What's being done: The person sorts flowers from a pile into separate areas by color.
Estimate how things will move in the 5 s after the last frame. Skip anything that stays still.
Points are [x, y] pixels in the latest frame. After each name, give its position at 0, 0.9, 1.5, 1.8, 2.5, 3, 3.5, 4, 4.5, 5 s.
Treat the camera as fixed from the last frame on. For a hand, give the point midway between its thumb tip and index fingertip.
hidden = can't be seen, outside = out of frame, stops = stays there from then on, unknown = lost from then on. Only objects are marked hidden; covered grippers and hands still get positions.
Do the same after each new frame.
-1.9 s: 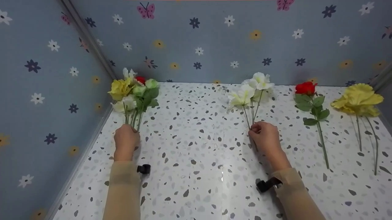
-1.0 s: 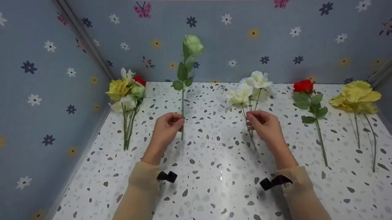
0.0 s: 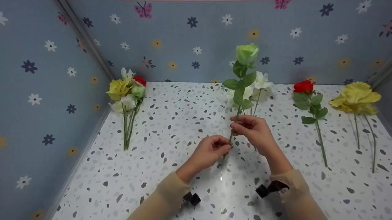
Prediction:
green rose with leafy stem: [241, 92] [244, 87] [212, 105] [211, 104] [205, 105] stops
green rose with bare stem: [135, 104] [135, 104] [135, 104] [135, 104] [135, 104] [138, 102] [147, 88] [192, 88] [238, 102] [250, 104]
left hand: [226, 143] [223, 140] [146, 116] [122, 120] [125, 129] [132, 125] [149, 114] [195, 120] [226, 140] [231, 146]
right hand: [227, 120] [225, 124] [206, 129] [205, 129] [205, 130] [204, 129] [217, 123] [238, 120] [230, 125] [237, 124]

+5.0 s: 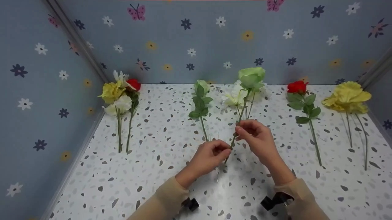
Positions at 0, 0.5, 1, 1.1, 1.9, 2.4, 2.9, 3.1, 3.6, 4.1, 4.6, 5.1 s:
green rose with bare stem: [244, 105] [250, 103] [239, 100] [241, 100] [215, 103] [212, 109] stops
red rose: [134, 104] [134, 104] [134, 104] [134, 104] [134, 104] [134, 104] [134, 104] [134, 104] [136, 100] [142, 82] [192, 71] [250, 96]
left hand: [227, 148] [227, 152] [223, 147] [221, 146] [130, 114] [120, 125] [125, 135] [124, 135] [128, 131] [147, 117] [193, 122] [227, 145]
right hand: [232, 125] [236, 123] [226, 127] [226, 127] [211, 118] [205, 125] [203, 128] [203, 129] [204, 128] [217, 122] [235, 125] [232, 132]

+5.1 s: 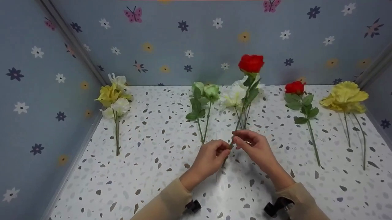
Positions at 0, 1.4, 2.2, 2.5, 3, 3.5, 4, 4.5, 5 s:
red rose: [247, 98] [265, 87] [319, 96] [311, 108] [305, 106] stops
large yellow flower: [110, 99] [110, 99] [110, 99] [110, 99] [110, 99] [110, 99] [119, 100] [121, 91] [131, 75]
left hand: [225, 147] [220, 142] [140, 117] [130, 120] [113, 125] [114, 132] [116, 130] [123, 123] [136, 116]
right hand: [230, 133] [247, 125] [310, 120] [306, 126] [301, 127] stops

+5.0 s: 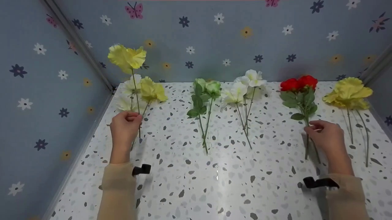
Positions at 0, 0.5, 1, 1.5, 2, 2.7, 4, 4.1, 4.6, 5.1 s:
large yellow flower: [132, 71] [194, 70] [244, 99] [249, 98] [250, 97] [288, 69] [341, 88] stops
yellow flower: [151, 97] [151, 97] [151, 97] [151, 97] [151, 97] [151, 97] [151, 97] [150, 97] [152, 91] [199, 75]
left hand: [138, 113] [195, 121] [227, 145] [229, 150] [226, 147] [193, 127] [131, 125] [131, 127] [142, 125] [193, 124]
right hand: [301, 122] [258, 117] [228, 133] [233, 130] [230, 132] [276, 108] [348, 118] [349, 116] [306, 110] [241, 124]

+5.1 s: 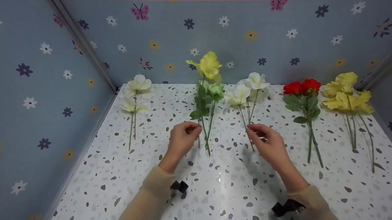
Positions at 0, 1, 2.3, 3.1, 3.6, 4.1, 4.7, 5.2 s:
yellow flower: [205, 77] [244, 90] [339, 59] [355, 88] stops
large white flower: [137, 92] [137, 92] [137, 92] [137, 92] [137, 92] [138, 92] [136, 76] [182, 56]
left hand: [196, 126] [236, 155] [201, 130] [126, 120] [129, 127] [133, 130] [144, 117] [191, 120]
right hand: [244, 127] [234, 134] [331, 99] [352, 118] [353, 123] [353, 123] [349, 113] [283, 111]

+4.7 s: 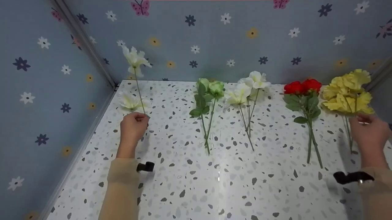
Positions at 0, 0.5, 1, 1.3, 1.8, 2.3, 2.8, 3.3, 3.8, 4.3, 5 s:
large white flower: [135, 72] [183, 53] [240, 79] [250, 84] [248, 83] [245, 82] [260, 71] [253, 82] stops
small white flower: [132, 108] [132, 108] [132, 108] [132, 108] [132, 108] [132, 108] [132, 108] [132, 108] [132, 108] [131, 96] [191, 80]
left hand: [143, 114] [191, 118] [223, 143] [227, 147] [228, 149] [227, 146] [180, 117] [128, 123] [126, 131] [128, 127] [190, 118]
right hand: [350, 114] [283, 111] [234, 125] [230, 128] [230, 130] [232, 128] [251, 113] [249, 109] [248, 114] [253, 113] [238, 123]

